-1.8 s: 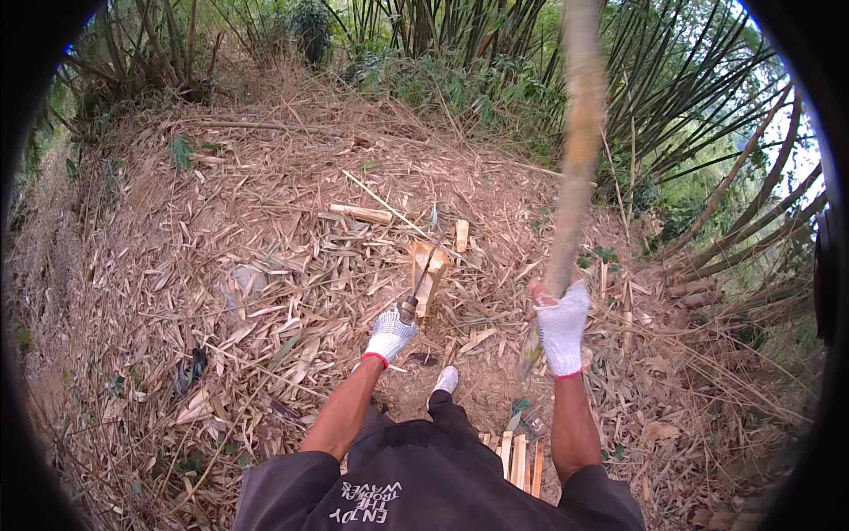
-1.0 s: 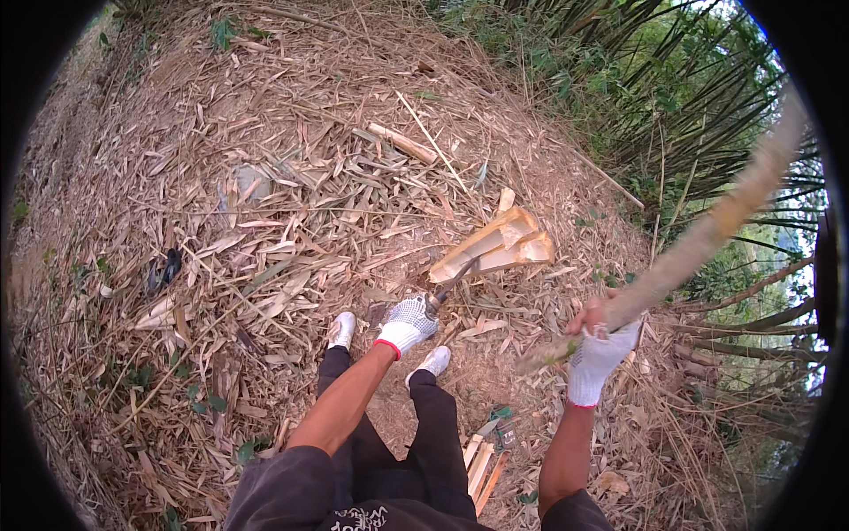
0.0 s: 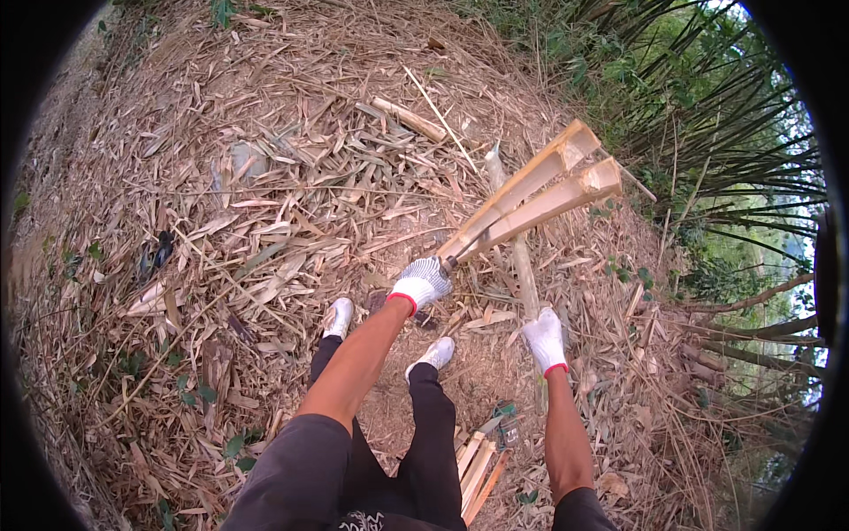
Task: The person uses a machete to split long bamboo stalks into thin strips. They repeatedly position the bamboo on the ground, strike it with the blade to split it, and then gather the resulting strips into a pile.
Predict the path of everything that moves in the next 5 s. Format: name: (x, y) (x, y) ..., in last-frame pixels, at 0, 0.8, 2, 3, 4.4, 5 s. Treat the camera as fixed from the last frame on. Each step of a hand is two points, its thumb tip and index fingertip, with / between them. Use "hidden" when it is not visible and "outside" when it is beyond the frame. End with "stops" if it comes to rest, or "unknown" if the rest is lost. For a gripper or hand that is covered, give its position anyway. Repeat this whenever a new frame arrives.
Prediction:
machete: (462, 252) (456, 250) (421, 284) (419, 280) hidden (443, 305)
thick wooden stick: (520, 252) (696, 273) (519, 327) (531, 427) hidden (552, 354)
split bamboo strip: (515, 190) (514, 185) (492, 182) (492, 182) (499, 311) (471, 356)
split bamboo strip: (540, 208) (540, 205) (542, 226) (542, 226) (513, 315) (489, 367)
left hand: (449, 278)/(439, 274) (439, 280)/(430, 278) (419, 302)/(410, 298) (407, 313)/(402, 314) (517, 341)/(544, 302) (475, 473)/(515, 449)
right hand: (531, 322)/(539, 319) (606, 284)/(617, 280) (501, 372)/(508, 376) (551, 469)/(554, 469) (572, 305)/(571, 311) (575, 425)/(573, 422)

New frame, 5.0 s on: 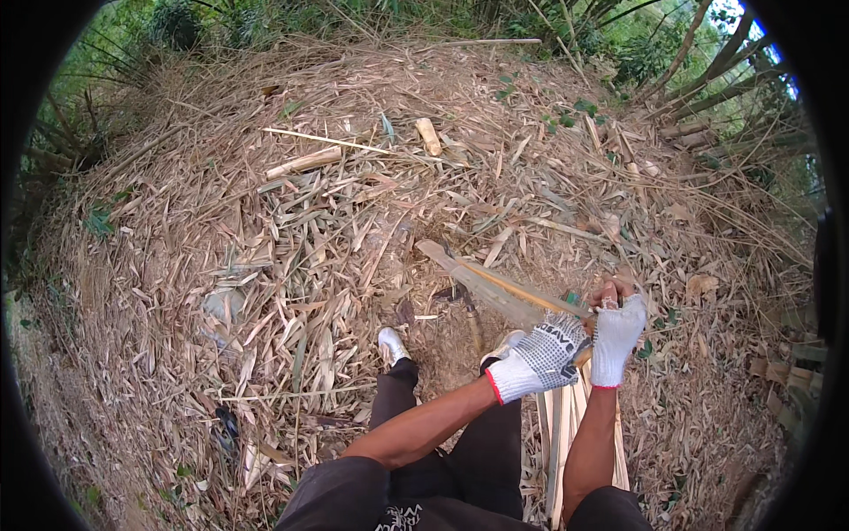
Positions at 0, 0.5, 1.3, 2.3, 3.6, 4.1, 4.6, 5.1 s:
machete: (458, 289) (458, 289) (458, 289) (458, 289) (402, 251) (398, 259) (333, 324) (336, 382)
split bamboo strip: (497, 295) (403, 303) (365, 329) (486, 304) (576, 407) stops
split bamboo strip: (520, 288) (535, 295) (510, 366) (538, 412) stops
green sheath with blue cord: (582, 314) (582, 314) (582, 314) (582, 314) (579, 309) (589, 310) (631, 338) (537, 284)
left hand: (568, 377)/(582, 335) (378, 356)/(369, 353) (444, 408)/(430, 404) (727, 292)/(727, 290) (420, 285)/(407, 286) (407, 285)/(407, 287) (341, 350)/(345, 358) (343, 415)/(343, 418)
right hand: (608, 285)/(605, 282) (622, 324)/(623, 323) (566, 489)/(578, 469) (569, 415)/(591, 393) (594, 334)/(597, 323) (600, 309)/(602, 304) (671, 373)/(666, 374) (582, 335)/(583, 333)

